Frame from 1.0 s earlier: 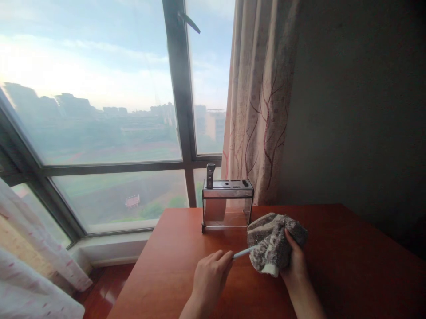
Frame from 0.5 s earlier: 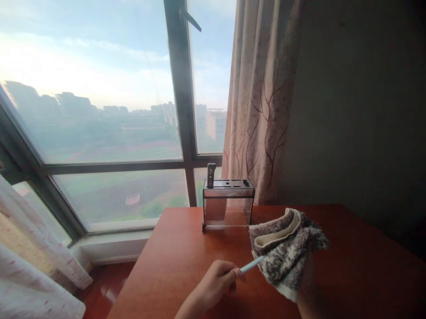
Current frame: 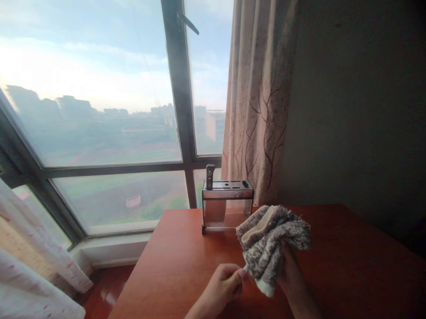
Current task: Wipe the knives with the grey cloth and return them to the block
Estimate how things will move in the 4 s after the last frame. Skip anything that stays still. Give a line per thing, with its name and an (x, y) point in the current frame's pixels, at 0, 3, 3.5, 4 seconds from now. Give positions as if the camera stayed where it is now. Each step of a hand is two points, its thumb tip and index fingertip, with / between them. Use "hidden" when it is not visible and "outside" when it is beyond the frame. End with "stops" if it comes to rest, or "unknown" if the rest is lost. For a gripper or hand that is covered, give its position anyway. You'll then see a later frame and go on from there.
grey fluffy cloth: (272, 245) (233, 275) hidden hidden
slim black-handled knife: (244, 270) (238, 214) (251, 214) (225, 154)
left hand: (244, 268)/(246, 287) (243, 201)/(239, 195) (256, 203)/(253, 198) (227, 134)/(223, 131)
right hand: (277, 239)/(271, 232) (238, 273)/(233, 250) unknown

